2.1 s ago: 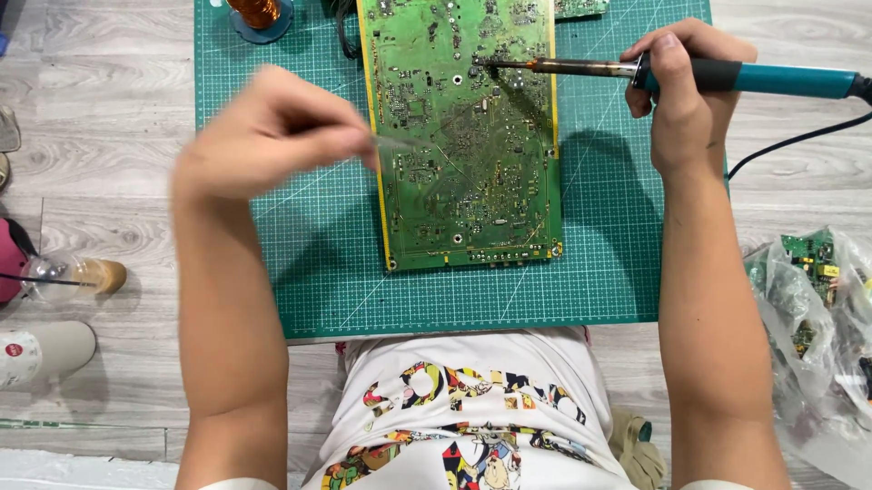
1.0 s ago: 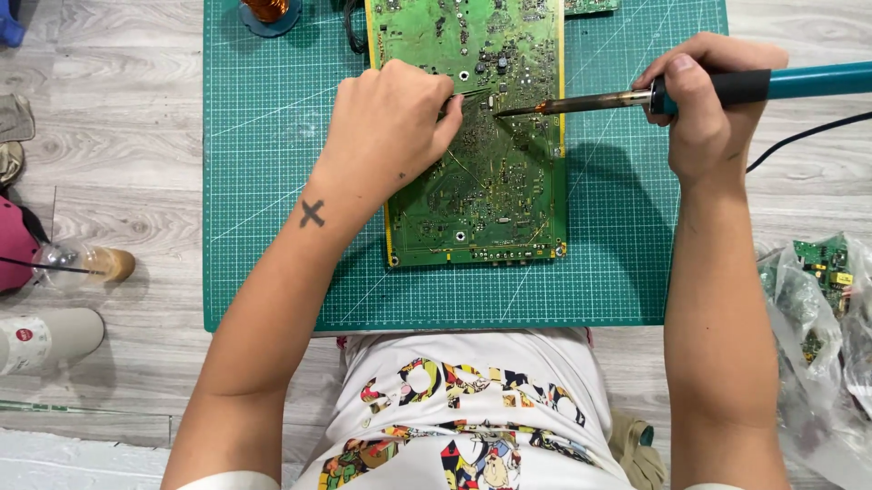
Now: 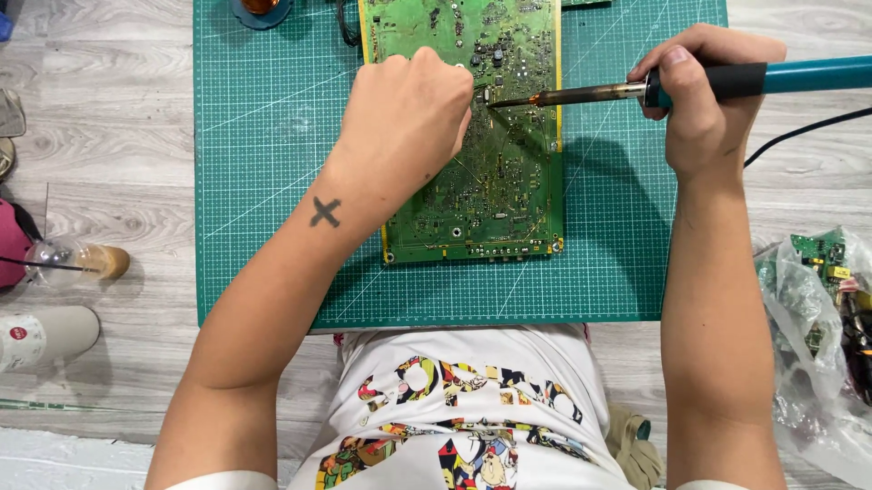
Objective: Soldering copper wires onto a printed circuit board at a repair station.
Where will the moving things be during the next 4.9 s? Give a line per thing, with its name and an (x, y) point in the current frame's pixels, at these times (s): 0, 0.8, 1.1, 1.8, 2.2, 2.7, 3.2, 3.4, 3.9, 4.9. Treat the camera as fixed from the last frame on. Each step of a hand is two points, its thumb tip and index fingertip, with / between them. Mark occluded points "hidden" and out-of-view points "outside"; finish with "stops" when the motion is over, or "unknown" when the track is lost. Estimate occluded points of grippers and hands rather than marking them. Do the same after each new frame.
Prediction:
large green circuit board: (465, 108) (468, 100) (464, 90) (468, 97) (461, 92) (467, 96) (466, 95) (454, 91) (371, 186) (437, 240)
teal-handled soldering iron: (674, 87) (674, 88) (672, 92) (685, 94) (705, 73) (709, 83) (651, 77) (650, 78) (640, 83) (616, 122)
metal tweezers: (474, 93) (461, 90) (456, 82) (439, 67) (420, 70) (336, 32) (323, 28) (306, 20) (303, 33) (492, 147)
left hand: (448, 94)/(430, 104) (446, 95)/(431, 118) (442, 87)/(428, 114) (430, 68)/(421, 85) (421, 67)/(399, 91) (369, 52)/(346, 58) (365, 55)/(350, 53) (357, 49)/(339, 34) (334, 82)/(325, 65) (475, 195)/(460, 177)
right hand: (668, 54)/(636, 72) (670, 55)/(639, 78) (665, 63)/(632, 78) (680, 53)/(645, 91) (740, 31)/(698, 57) (747, 19)/(718, 10) (646, 47)/(664, 57) (660, 44)/(671, 54) (664, 54)/(658, 53) (511, 171)/(493, 134)

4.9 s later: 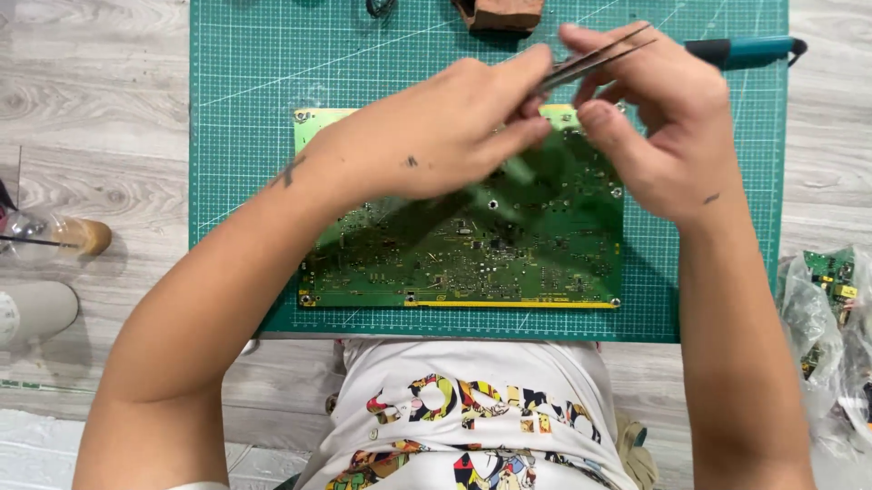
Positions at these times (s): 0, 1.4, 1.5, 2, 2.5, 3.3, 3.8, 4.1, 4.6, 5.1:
metal tweezers: (575, 68) (547, 230) stops
left hand: (540, 132)/(523, 107) (377, 213)/(373, 173) (376, 210)/(373, 173) (354, 202)/(375, 182) (380, 226)/(391, 194) (382, 219)/(390, 194) stops
right hand: (582, 106)/(565, 53) (534, 238)/(522, 213) (532, 238)/(521, 210) (537, 240)/(520, 210) (538, 240)/(521, 213) (539, 245)/(519, 213) (539, 244)/(519, 214) (537, 244)/(518, 217) (538, 244)/(518, 217) (531, 239)/(519, 214)

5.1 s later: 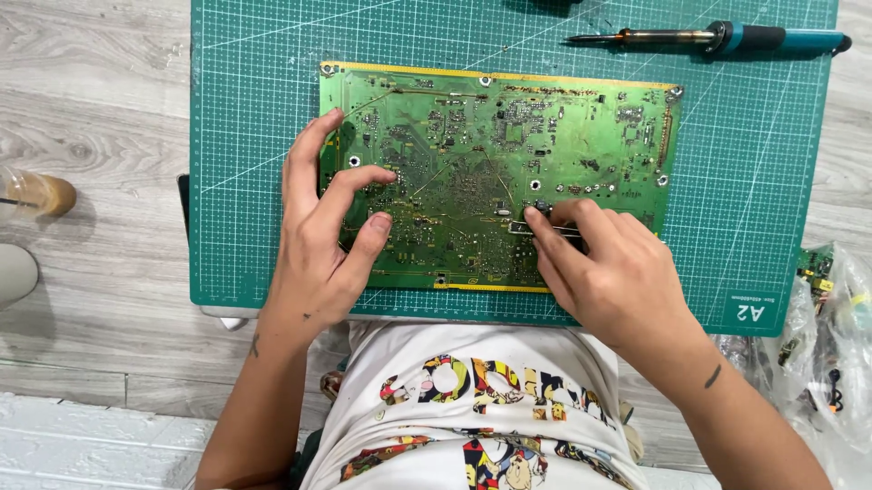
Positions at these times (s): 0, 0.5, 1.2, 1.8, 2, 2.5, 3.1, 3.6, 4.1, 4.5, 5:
metal tweezers: (564, 231) (568, 233) (573, 233) (594, 239) (595, 241) (568, 234) (564, 231) (563, 225) (566, 221) (564, 219) (557, 239)
right hand: (544, 235)/(533, 208) (546, 231)/(541, 219) (550, 240)/(540, 218) (541, 232)/(531, 218) (543, 235)/(528, 221) (553, 246)/(534, 223) (548, 250)/(535, 214) (550, 243)/(529, 214) (548, 239)/(522, 214) (545, 239)/(515, 212) (536, 250)/(519, 228)

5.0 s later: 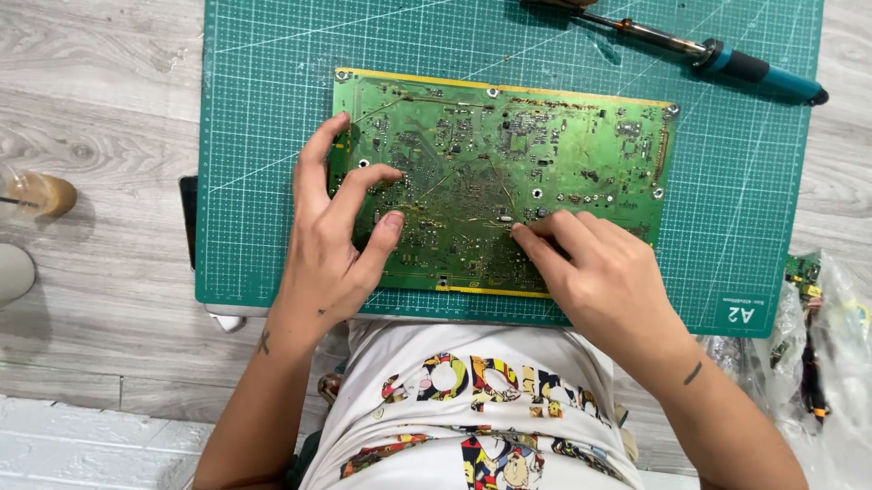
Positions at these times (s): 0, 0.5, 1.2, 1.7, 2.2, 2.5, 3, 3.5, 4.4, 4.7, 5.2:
metal tweezers: (556, 240) (566, 241) (568, 242) (583, 244) (584, 243) (598, 237) (566, 174) (540, 154) (535, 153) stops
left hand: (402, 216)/(400, 179) (404, 217)/(405, 187) (403, 209)/(415, 202) (403, 207)/(415, 200) (554, 271)/(585, 267) outside/(600, 3) (286, 90)/(300, 115) (380, 196)/(366, 190) (318, 162)/(336, 159) (324, 163)/(337, 160) (326, 162)/(343, 159)
right hand: (536, 251)/(520, 229) (539, 244)/(532, 229) (528, 239)/(522, 223) (527, 242)/(524, 228) (563, 254)/(563, 222) (572, 234)/(573, 221) (541, 181)/(536, 167) (507, 161)/(504, 151) stops

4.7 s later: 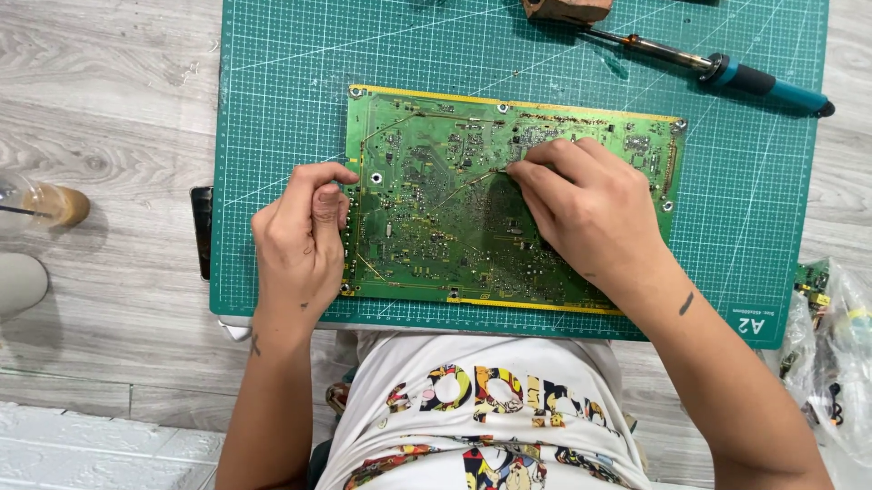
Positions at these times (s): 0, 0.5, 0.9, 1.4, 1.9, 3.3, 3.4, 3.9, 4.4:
metal tweezers: (548, 170) (544, 171) (546, 168) (557, 174) (550, 178) (576, 169) (576, 166) (536, 172) (528, 174)
left hand: (340, 181)/(352, 177) (342, 179)/(358, 175) (343, 182)/(358, 179) (344, 181)/(359, 177) (339, 181)/(354, 177) (325, 170)/(349, 168) (325, 170)/(349, 168) (311, 163)/(331, 164) (319, 168)/(339, 165)

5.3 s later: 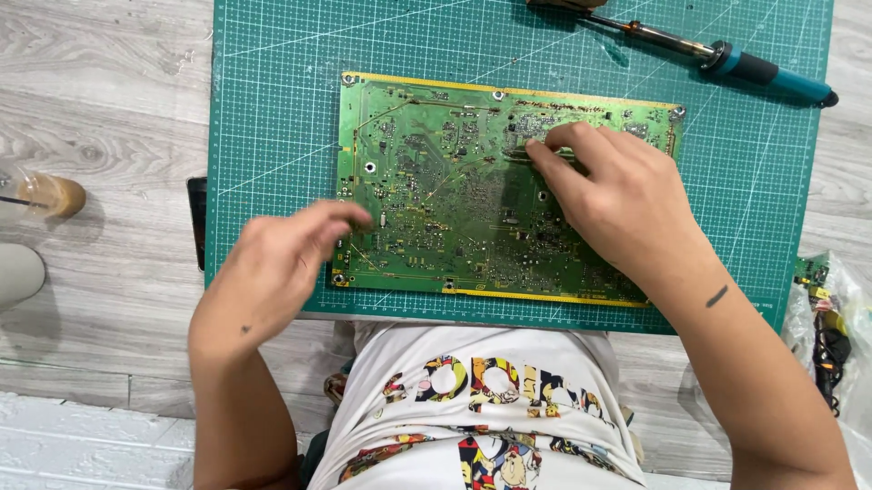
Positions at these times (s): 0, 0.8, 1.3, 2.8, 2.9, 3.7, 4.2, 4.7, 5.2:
metal tweezers: (548, 157) (547, 153) (543, 151) (525, 169) (524, 170) (518, 167) (519, 165) (520, 161) (513, 166)
left hand: (346, 229)/(366, 217) outside/(376, 22) unknown
right hand: (549, 156)/(537, 143) (545, 159)/(534, 142) (539, 146)/(541, 143) (522, 175)/(509, 158) (522, 176)/(509, 159) (517, 172)/(508, 156) (518, 164)/(509, 152) stops

